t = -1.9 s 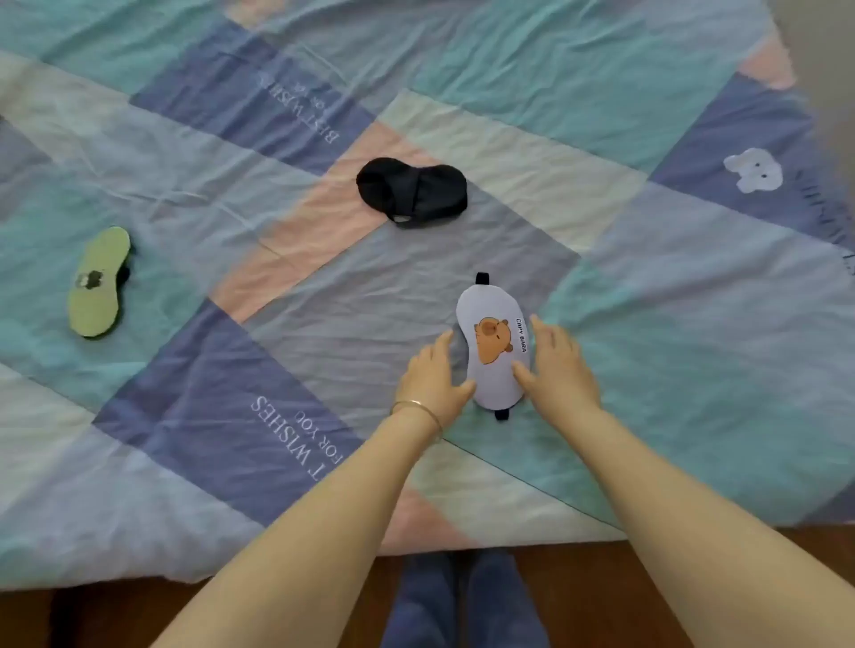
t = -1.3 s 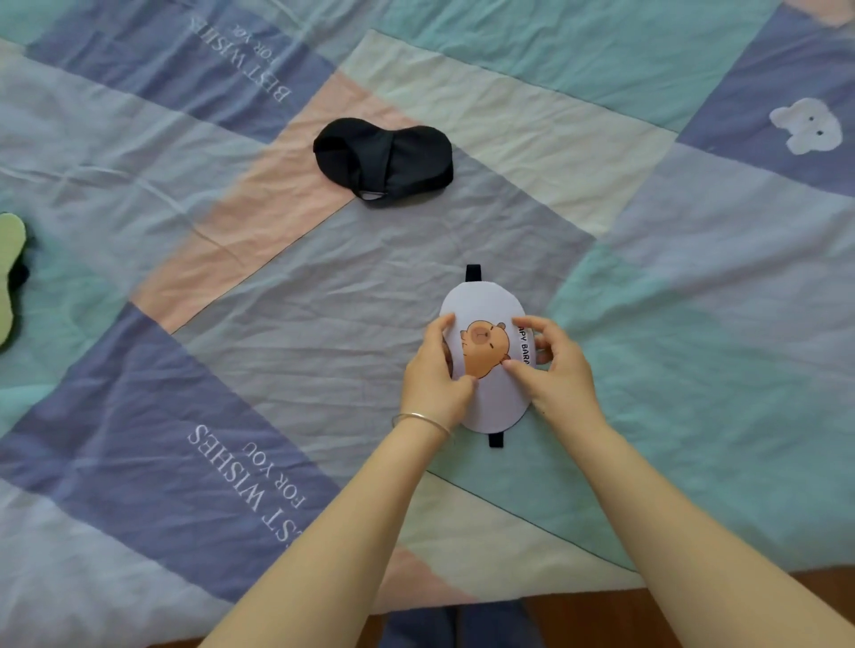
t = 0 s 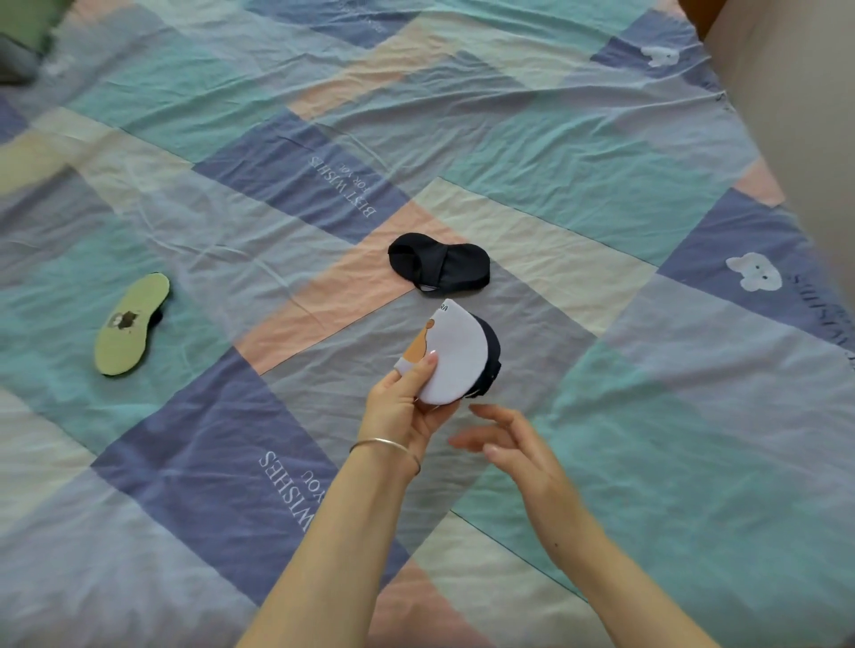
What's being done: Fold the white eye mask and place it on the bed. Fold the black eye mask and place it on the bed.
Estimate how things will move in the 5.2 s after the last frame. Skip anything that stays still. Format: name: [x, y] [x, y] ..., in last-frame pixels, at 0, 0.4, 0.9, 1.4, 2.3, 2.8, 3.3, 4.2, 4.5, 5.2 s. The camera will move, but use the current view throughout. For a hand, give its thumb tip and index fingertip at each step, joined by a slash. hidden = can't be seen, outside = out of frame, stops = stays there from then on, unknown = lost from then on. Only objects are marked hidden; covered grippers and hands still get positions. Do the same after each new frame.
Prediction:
white eye mask with capybara print: [450, 353] [456, 371] [394, 365] [450, 391] [431, 357] [370, 371] [291, 382] [285, 398] stops
left hand: [440, 356]/[443, 339] [443, 372]/[450, 353] [385, 362]/[380, 354] [444, 380]/[432, 377] [426, 367]/[422, 365] [357, 338]/[359, 346] [301, 382]/[304, 381] [289, 339]/[284, 328] [379, 280]/[371, 274] [405, 267]/[407, 262]
right hand: [485, 449]/[469, 411] [461, 430]/[473, 409] [523, 437]/[495, 436] [499, 390]/[492, 385] [459, 377]/[470, 364] [418, 388]/[416, 385] [347, 392]/[349, 387] [402, 337]/[401, 325] [456, 289]/[468, 279] [466, 263]/[464, 258]

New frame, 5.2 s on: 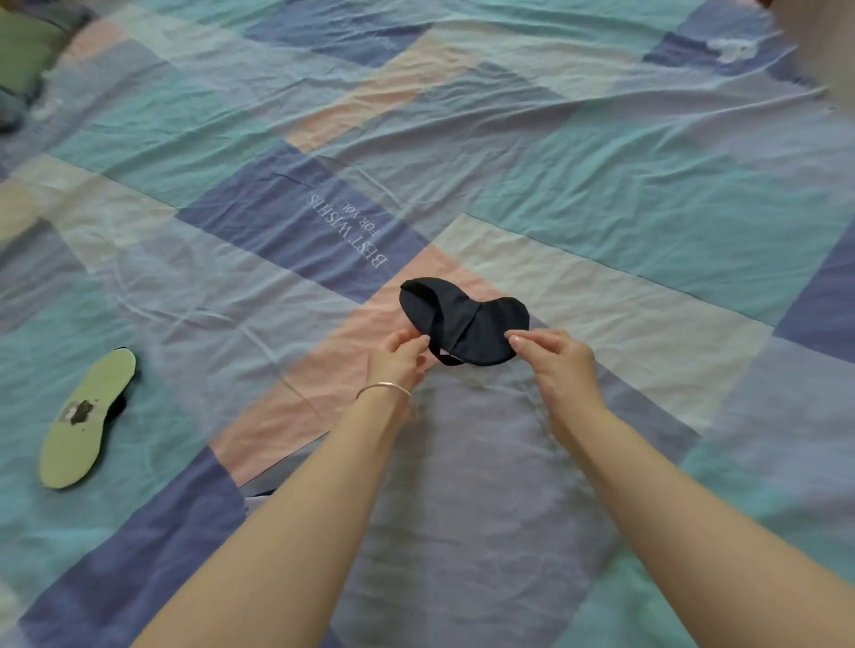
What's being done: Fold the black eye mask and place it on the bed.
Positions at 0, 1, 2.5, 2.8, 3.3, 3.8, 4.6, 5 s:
black eye mask with purple front: [464, 325] [366, 330] [351, 481] [319, 453] [339, 423] [287, 429] [241, 483] [275, 541]
left hand: [427, 340]/[428, 330] [317, 396]/[242, 273] [330, 422]/[339, 451] [296, 421]/[308, 430] [295, 407]/[289, 434] [241, 405]/[238, 429] [231, 433]/[212, 468] [284, 464]/[286, 469]
right hand: [511, 338]/[507, 331] [451, 393]/[426, 381] [373, 518]/[389, 544] [493, 428]/[460, 370] [600, 371]/[661, 238] [551, 394]/[582, 364] [533, 369]/[483, 326] [277, 585]/[309, 448]

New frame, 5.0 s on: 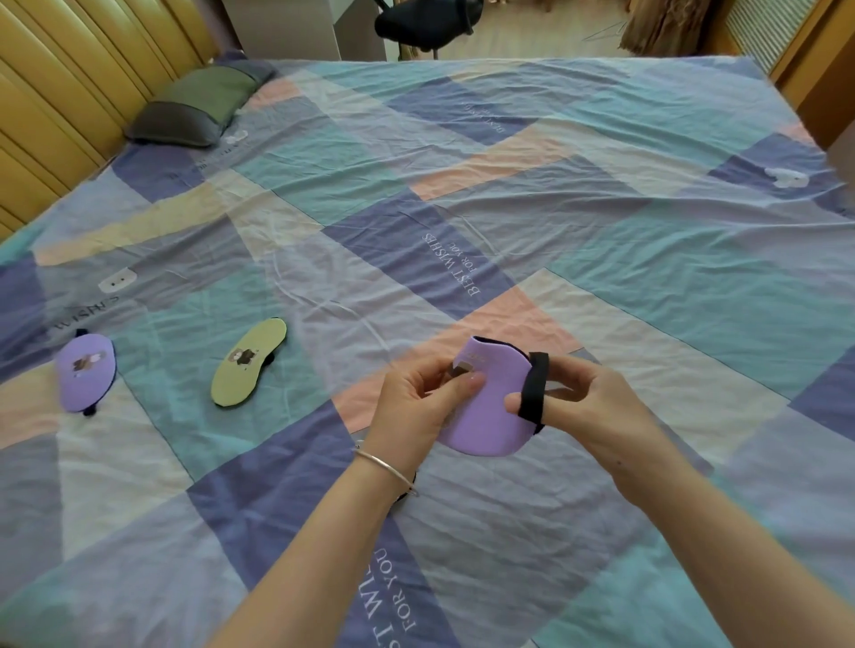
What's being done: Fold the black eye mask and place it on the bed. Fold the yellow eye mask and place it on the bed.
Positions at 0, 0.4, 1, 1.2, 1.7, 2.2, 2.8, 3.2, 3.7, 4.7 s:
black eye mask with purple front: [490, 399] [499, 434] [445, 378] [424, 402] [372, 465] [356, 464] stops
yellow eye mask: [248, 361] [248, 361] [248, 361] [248, 361] [248, 361] [248, 361] [248, 361] [248, 361] [248, 361] [204, 350]
left hand: [478, 378]/[485, 377] [505, 406]/[507, 400] [407, 357]/[427, 353] [404, 391]/[407, 393] [359, 463]/[356, 468] [339, 456]/[329, 462] [240, 392]/[235, 397] [155, 404]/[151, 409] [210, 391]/[202, 381] [182, 328]/[204, 322]
right hand: [502, 409]/[505, 365] [481, 401]/[490, 374] [475, 388]/[468, 379] [446, 411]/[444, 407] [395, 463]/[400, 461] [397, 458]/[418, 444] [303, 390]/[301, 388] [218, 404]/[247, 384] [235, 411]/[261, 391] [169, 343]/[219, 312]

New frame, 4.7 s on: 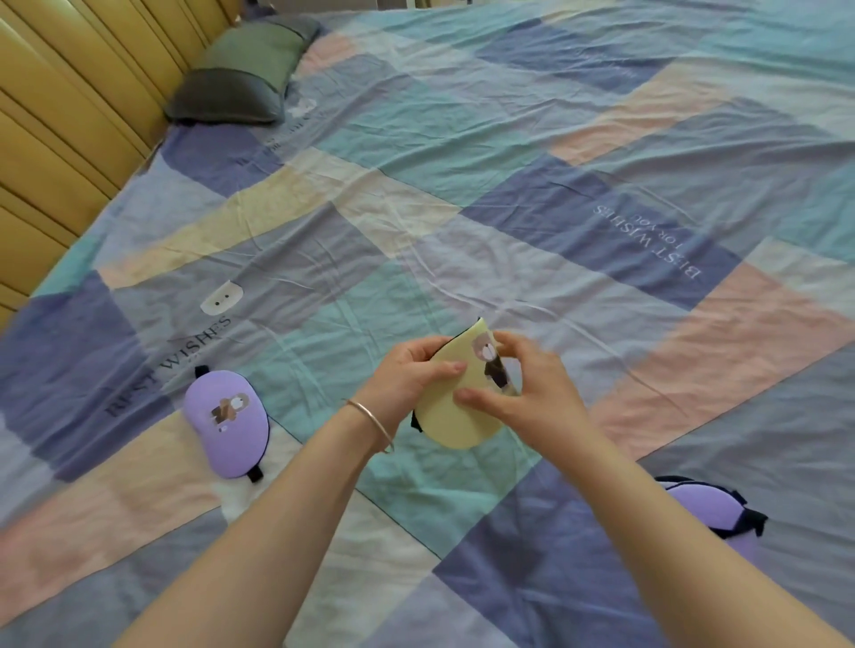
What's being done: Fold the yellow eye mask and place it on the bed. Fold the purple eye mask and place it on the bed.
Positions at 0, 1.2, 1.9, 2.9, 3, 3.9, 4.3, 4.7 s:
yellow eye mask: [461, 389] [553, 419] [508, 472] [601, 458] [624, 470] [714, 533] [741, 552] [741, 552]
left hand: [463, 367]/[476, 353] [334, 349]/[359, 346] [500, 455]/[502, 398] [546, 447]/[547, 451] [565, 458]/[565, 461] [666, 519]/[654, 498] [657, 489]/[632, 463] [422, 436]/[409, 424]
right hand: [454, 391]/[484, 336] [557, 403]/[574, 402] [501, 448]/[497, 437] [603, 434]/[612, 425] [636, 461]/[643, 444] [720, 514]/[741, 506] [751, 494]/[777, 474] [539, 427]/[554, 395]

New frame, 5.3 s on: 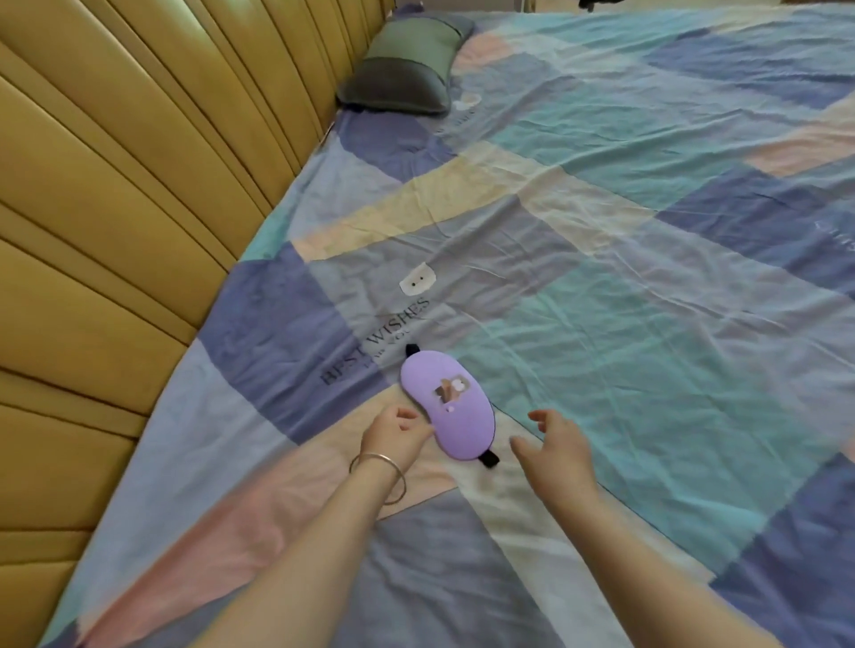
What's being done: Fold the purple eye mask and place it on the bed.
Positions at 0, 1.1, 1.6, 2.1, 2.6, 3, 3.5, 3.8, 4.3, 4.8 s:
purple eye mask with cartoon print: [449, 404] [494, 383] [515, 359] [499, 372] [587, 396] [595, 432] [590, 397] [611, 371] outside outside
left hand: [431, 426]/[419, 420] [484, 383]/[477, 357] [495, 353]/[493, 364] [479, 368]/[475, 380] [571, 379]/[568, 378] [590, 411]/[590, 415] [574, 388]/[580, 395] [590, 385]/[600, 382] [845, 467]/[832, 449] outside
right hand: [516, 440]/[531, 417] [509, 397]/[500, 376] [558, 354]/[561, 350] [702, 418]/[670, 372] [636, 419]/[615, 394] [608, 410]/[613, 393] [618, 378]/[635, 357] [652, 396]/[658, 381] outside outside

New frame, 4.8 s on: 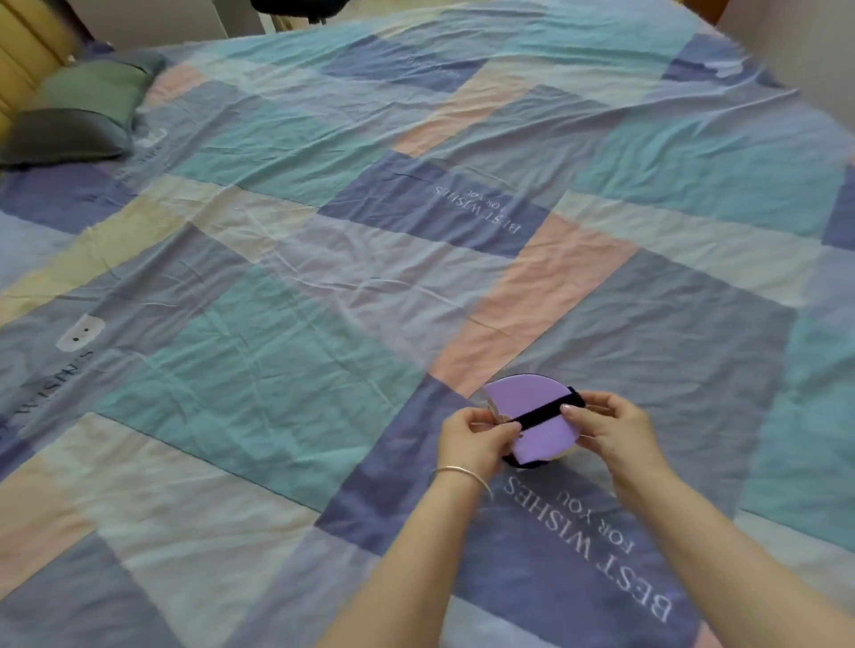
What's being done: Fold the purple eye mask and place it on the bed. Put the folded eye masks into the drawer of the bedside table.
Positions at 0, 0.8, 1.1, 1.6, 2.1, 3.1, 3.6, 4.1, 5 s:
yellow eye mask: [548, 460] [548, 460] [557, 449] [455, 417] hidden hidden outside outside outside
purple eye mask with cartoon print: [532, 417] [529, 429] [527, 418] [397, 379] hidden hidden outside outside outside
left hand: [520, 433]/[507, 425] [520, 431]/[482, 425] [522, 425]/[512, 424] [386, 392]/[359, 387] unknown
right hand: [560, 411]/[566, 401] [546, 430]/[565, 419] [550, 426]/[545, 418] [435, 374]/[433, 349] unknown

